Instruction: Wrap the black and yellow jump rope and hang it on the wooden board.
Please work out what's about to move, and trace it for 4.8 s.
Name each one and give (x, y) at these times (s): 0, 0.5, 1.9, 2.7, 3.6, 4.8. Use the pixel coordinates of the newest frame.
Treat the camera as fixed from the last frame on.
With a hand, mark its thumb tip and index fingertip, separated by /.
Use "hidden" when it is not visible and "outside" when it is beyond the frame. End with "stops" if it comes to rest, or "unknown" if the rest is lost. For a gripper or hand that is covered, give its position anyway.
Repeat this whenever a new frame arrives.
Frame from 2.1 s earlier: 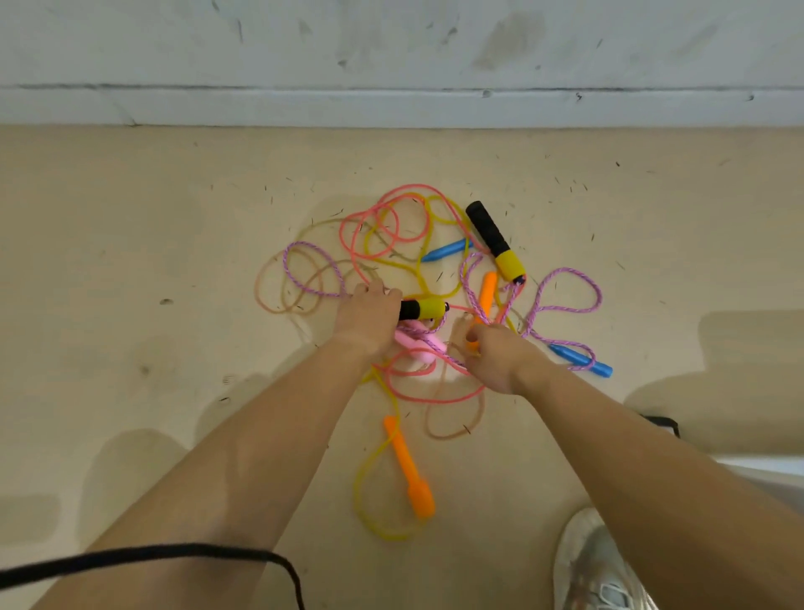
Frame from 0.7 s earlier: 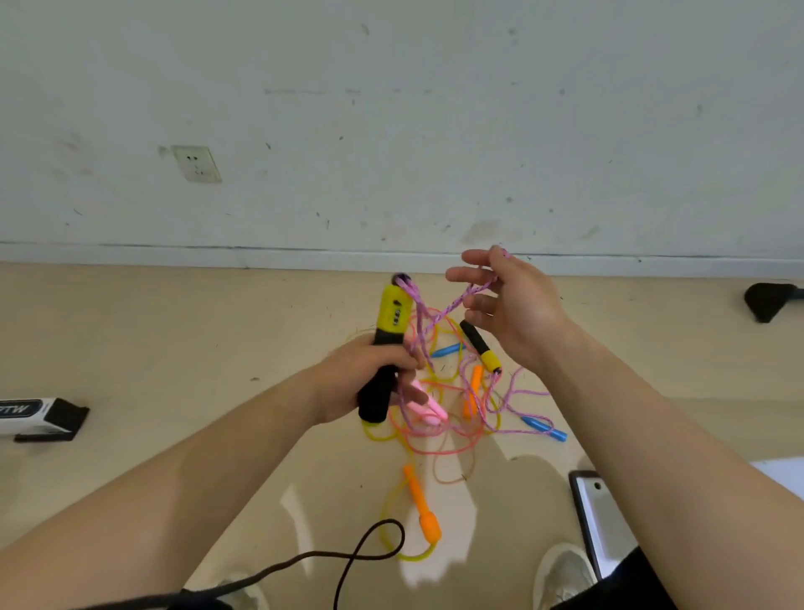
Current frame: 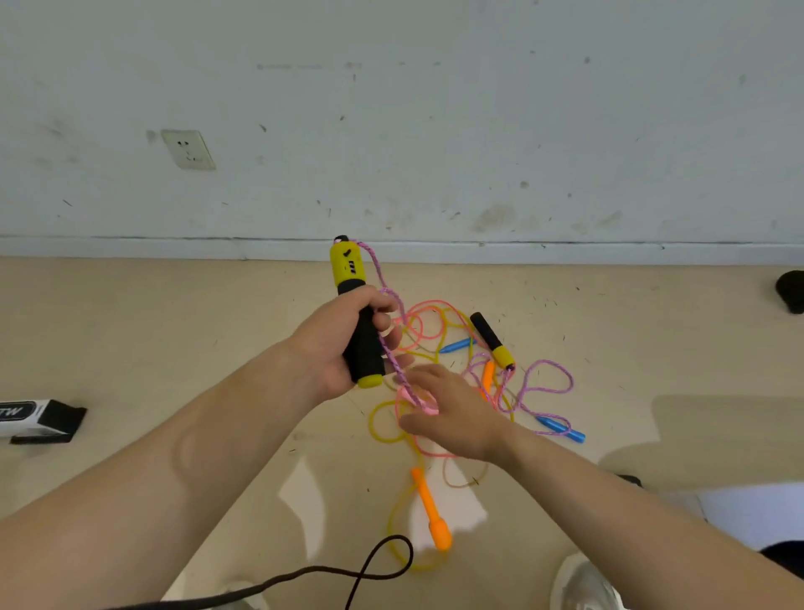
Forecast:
black and yellow jump rope with purple cord: (364, 321) (320, 315) (320, 307) (444, 369) (324, 313) (403, 372)
left hand: (396, 307)/(393, 309) (347, 302)/(340, 310) (349, 276)/(343, 291) (478, 378)/(480, 388) (336, 262)/(339, 282) (431, 341)/(437, 356)
right hand: (403, 417)/(395, 382) (461, 389)/(461, 405) (496, 433)/(508, 454) (490, 266)/(484, 269) (478, 485)/(480, 498) (504, 367)/(486, 368)

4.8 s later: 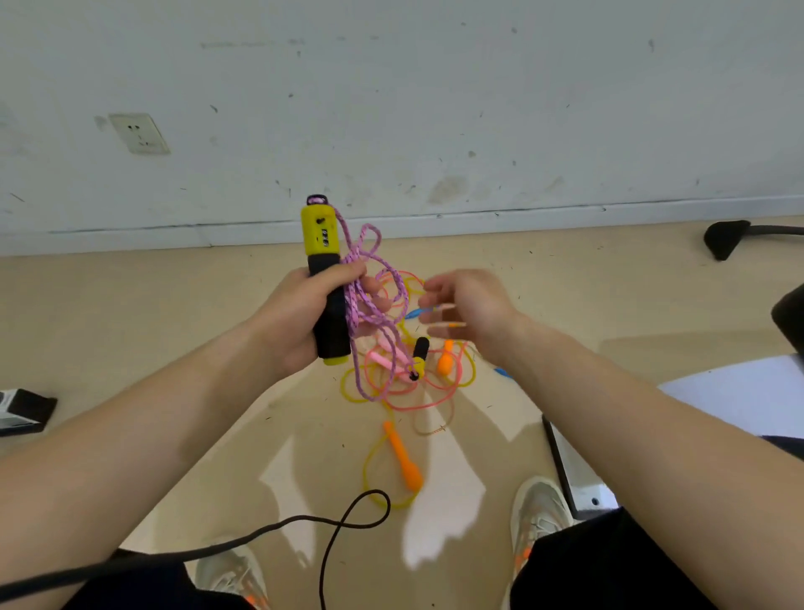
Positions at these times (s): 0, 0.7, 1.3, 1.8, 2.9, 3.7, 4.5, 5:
black and yellow jump rope with purple cord: (345, 296) (314, 299) (382, 319) (360, 321) (387, 326) (376, 346) (353, 359) (354, 345)
left hand: (368, 267)/(374, 280) (336, 270)/(327, 293) (420, 319)/(423, 312) (371, 271)/(383, 278) (368, 280)/(379, 295) (360, 294)/(377, 299) (367, 302)/(374, 307) (354, 295)/(354, 295)
right hand: (439, 293)/(422, 294) (420, 295)/(416, 313) (413, 225)/(398, 230) (409, 270)/(390, 283) (407, 274)/(390, 284) (374, 319)/(375, 293) (355, 339)/(355, 319) (380, 347)/(375, 342)

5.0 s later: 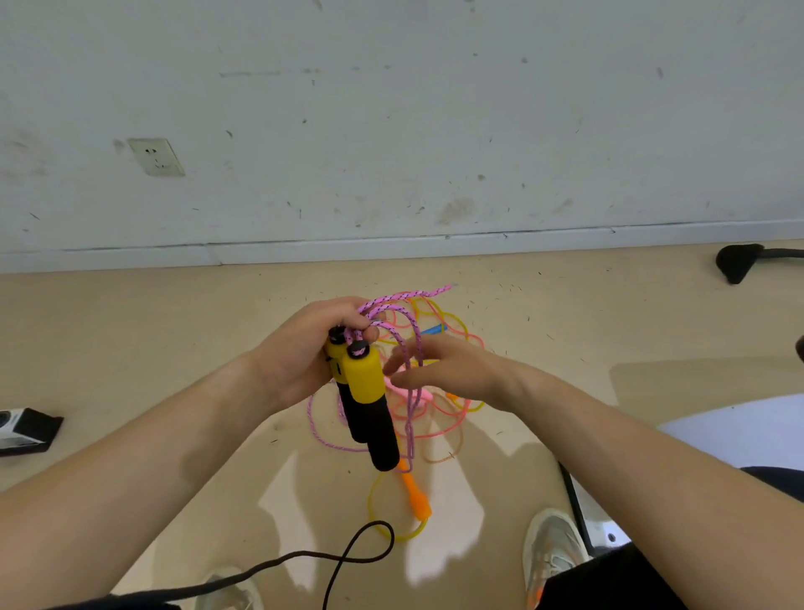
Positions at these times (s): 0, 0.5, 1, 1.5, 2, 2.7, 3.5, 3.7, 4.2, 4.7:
black and yellow jump rope with purple cord: (366, 377) (378, 379) (389, 384) (376, 408) (368, 377) (393, 350) (345, 315) (341, 311) (351, 387) (364, 374)
left hand: (367, 326)/(367, 328) (372, 366)/(384, 364) (399, 327)/(415, 351) (393, 335)/(401, 365) (361, 306)/(379, 301) (362, 308)/(364, 327) (309, 286)/(322, 281) (300, 278)/(319, 276) (343, 352)/(358, 337) (363, 363)/(365, 315)
right hand: (392, 378)/(386, 373) (394, 306)/(399, 335) (411, 290)/(430, 318) (421, 284)/(430, 308) (384, 341)/(383, 351) (365, 369)/(355, 375) (386, 374)/(389, 410) (396, 374)/(389, 398) (417, 345)/(406, 376) (392, 361)/(384, 379)

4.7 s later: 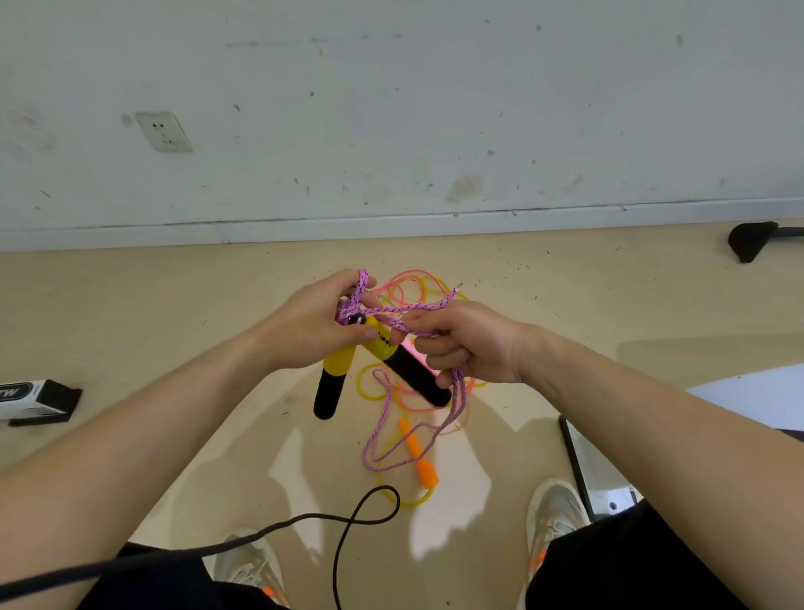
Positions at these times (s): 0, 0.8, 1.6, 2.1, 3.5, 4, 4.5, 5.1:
black and yellow jump rope with purple cord: (377, 340) (368, 309) (384, 301) (388, 321) (392, 311) (397, 304) (390, 305) (389, 342)
left hand: (376, 330)/(378, 284) (354, 284)/(334, 251) (367, 288)/(354, 291) (366, 307)/(375, 280) (371, 293)/(344, 259) (386, 283)/(353, 292) (368, 292)/(374, 280) (384, 327)/(380, 263)
right hand: (405, 327)/(398, 344) (384, 340)/(379, 362) (381, 328)/(367, 352) (414, 340)/(403, 341) (375, 321)/(380, 337) (371, 333)/(376, 337) (409, 337)/(407, 339) (417, 317)/(423, 323)

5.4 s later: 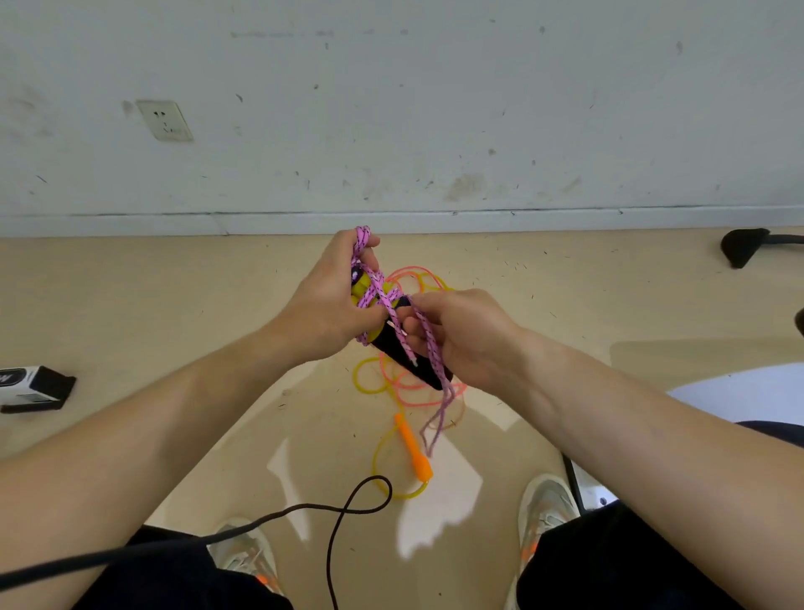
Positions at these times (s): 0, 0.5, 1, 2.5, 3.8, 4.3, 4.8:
black and yellow jump rope with purple cord: (389, 317) (396, 287) (383, 269) (391, 289) (389, 318) (396, 333) (380, 293)
left hand: (385, 304)/(379, 239) (382, 261)/(338, 241) (373, 250)/(325, 247) (381, 270)/(329, 242) (395, 296)/(386, 270) (406, 314)/(372, 259) (374, 268)/(338, 244)
right hand: (409, 302)/(396, 313) (397, 303)/(382, 331) (383, 328)/(374, 361) (411, 289)/(404, 309) (436, 337)/(433, 351) (431, 323)/(455, 333) (462, 296)/(441, 293)

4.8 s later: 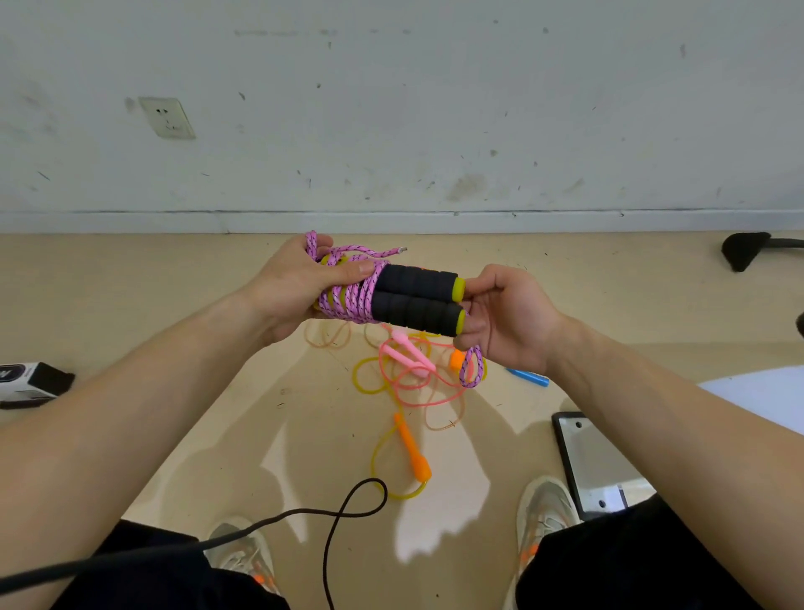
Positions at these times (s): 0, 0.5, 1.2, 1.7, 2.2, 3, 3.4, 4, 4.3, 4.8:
black and yellow jump rope with purple cord: (381, 292) (379, 290) (413, 338) (403, 334) (427, 354) (419, 356) (425, 350) (416, 361) (411, 366) (411, 345)
left hand: (375, 266)/(339, 242) (372, 263)/(317, 232) (422, 347)/(381, 280) (413, 346)/(371, 266) (442, 344)/(405, 270) (406, 284)/(420, 268) (408, 291)/(415, 284) (397, 313)/(416, 297) (399, 322)/(424, 309) (403, 294)/(420, 276)
right hand: (464, 295)/(442, 292) (435, 291)/(454, 321) (440, 337)/(444, 346) (431, 329)/(426, 335) (420, 277)/(410, 301) (417, 305)/(450, 311) (419, 299)/(459, 304) (392, 275)/(421, 301) (407, 283)/(434, 317) (424, 287)/(426, 305)

